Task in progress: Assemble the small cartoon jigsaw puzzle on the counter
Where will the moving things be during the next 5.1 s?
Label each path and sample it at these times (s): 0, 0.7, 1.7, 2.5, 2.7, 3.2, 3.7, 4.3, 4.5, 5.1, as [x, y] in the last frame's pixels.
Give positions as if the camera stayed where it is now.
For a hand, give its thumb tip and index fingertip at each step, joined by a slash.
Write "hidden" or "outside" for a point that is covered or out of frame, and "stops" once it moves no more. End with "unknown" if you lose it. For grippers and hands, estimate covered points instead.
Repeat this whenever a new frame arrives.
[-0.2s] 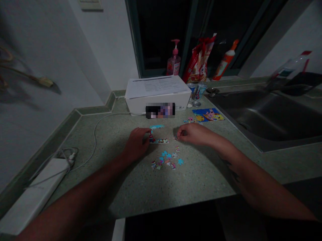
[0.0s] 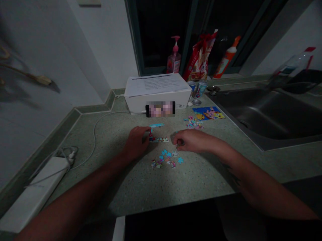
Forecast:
light blue edge puzzle piece: [165, 152] [165, 152] [165, 152] [165, 152] [165, 152] [165, 152] [164, 152] [162, 147] [161, 145] [159, 140]
left hand: [147, 137]/[151, 131] [147, 137]/[151, 131] [147, 137]/[151, 131] [147, 137]/[151, 131] [147, 137]/[151, 131] [147, 137]/[151, 131] [147, 137]/[152, 130] [156, 142]/[158, 142] [156, 142]/[158, 142] [155, 142]/[157, 139]
right hand: [180, 149]/[176, 148] [183, 146]/[179, 147] [183, 143]/[179, 146] [178, 145]/[174, 148] [175, 147]/[170, 151] [167, 153]/[163, 155] [167, 154]/[165, 154] [161, 144]/[158, 143] [161, 143]/[159, 142] [161, 142]/[157, 140]

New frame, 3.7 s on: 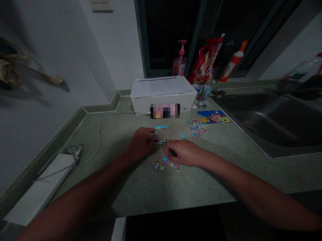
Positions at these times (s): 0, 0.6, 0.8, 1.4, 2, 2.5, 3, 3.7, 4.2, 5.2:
light blue edge puzzle piece: [168, 154] [166, 149] [165, 147] [163, 141] [162, 142] [163, 144] [163, 144] [167, 133] [170, 126] [169, 127]
left hand: [151, 138]/[156, 132] [160, 144]/[162, 144] [160, 144]/[162, 143] [159, 143]/[161, 140] [160, 143]/[161, 141] [160, 143]/[159, 141] [161, 143]/[160, 138] [159, 141]/[160, 137] [156, 140]/[158, 133] [158, 141]/[159, 136]
right hand: [171, 156]/[168, 156] [165, 145]/[162, 144] [165, 144]/[163, 144] [165, 144]/[162, 141] [165, 142]/[162, 142] [163, 145]/[160, 140] [164, 145]/[158, 140] [163, 145]/[160, 144] [174, 126]/[172, 126] [170, 128]/[168, 128]

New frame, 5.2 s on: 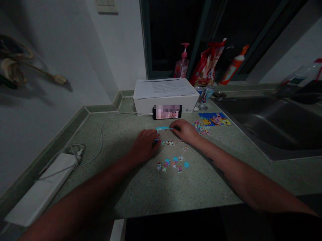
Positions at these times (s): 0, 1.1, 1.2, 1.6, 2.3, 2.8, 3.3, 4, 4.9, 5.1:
light blue edge puzzle piece: [187, 165] [187, 165] [187, 165] [187, 165] [187, 165] [187, 164] [185, 164] [185, 163] [175, 152] [169, 141]
left hand: [159, 142]/[161, 137] [158, 141]/[159, 136] [157, 141]/[159, 136] [156, 141]/[159, 136] [156, 141]/[159, 135] [155, 141]/[159, 135] [156, 141]/[159, 136] [156, 141]/[159, 136] [158, 141]/[162, 139] [162, 146]/[167, 142]
right hand: [172, 129]/[170, 129] [181, 127]/[178, 127] [183, 128]/[179, 128] [187, 135]/[182, 135] [188, 138]/[183, 138] [191, 166]/[186, 166] [191, 164]/[186, 162] [191, 163]/[184, 163] [177, 153]/[174, 153] [169, 143]/[168, 142]

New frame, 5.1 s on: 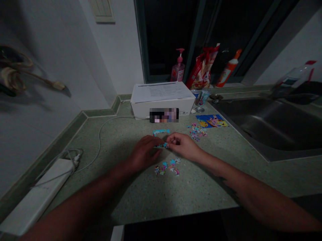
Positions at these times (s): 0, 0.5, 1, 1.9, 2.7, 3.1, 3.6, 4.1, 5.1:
light blue edge puzzle piece: [166, 144] [163, 147] [163, 145] [163, 141] [170, 130] stops
left hand: [159, 149]/[164, 145] [160, 149]/[165, 146] [160, 147]/[162, 146] [159, 146]/[161, 142] [157, 145]/[159, 142] [157, 146]/[159, 142] [157, 146]/[159, 142] [157, 146]/[159, 141] [153, 141]/[155, 135]
right hand: [166, 146]/[166, 145] [164, 147]/[164, 143] [164, 149]/[163, 146] [167, 144]/[165, 146] [174, 132]/[170, 132] [174, 131]/[171, 132] [173, 131]/[170, 132] [175, 131]/[170, 130] [185, 132]/[176, 128]

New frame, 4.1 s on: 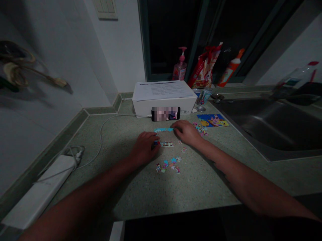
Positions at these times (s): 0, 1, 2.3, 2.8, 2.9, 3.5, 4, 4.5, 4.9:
light blue corner puzzle piece: hidden [182, 138] [180, 137] [176, 129] stops
left hand: [158, 144]/[160, 140] [154, 139]/[156, 133] stops
right hand: [176, 129]/[171, 129] [186, 131]/[177, 126] [184, 138]/[181, 137] [179, 131]/[176, 128] stops

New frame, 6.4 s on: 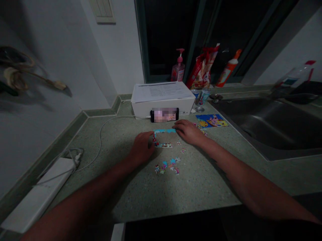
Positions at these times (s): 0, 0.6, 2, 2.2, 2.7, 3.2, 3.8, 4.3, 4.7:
light blue puzzle piece: [173, 161] [173, 161] [173, 161] [173, 161] [173, 161] [173, 161] [170, 160] [165, 148] [164, 148]
left hand: [151, 143]/[155, 134] [152, 143]/[155, 133] [152, 142]/[155, 133] [152, 142]/[155, 133] [152, 143]/[154, 133] [152, 143]/[155, 133] [153, 142]/[156, 135] [161, 149]/[164, 147] [162, 150]/[166, 146]
right hand: [177, 130]/[172, 129] [185, 130]/[177, 128] [168, 163]/[166, 163] [168, 166]/[165, 165] [173, 152]/[170, 156] [174, 164]/[174, 161] [174, 159]/[172, 161] [166, 147]/[165, 144] [166, 147]/[164, 143]

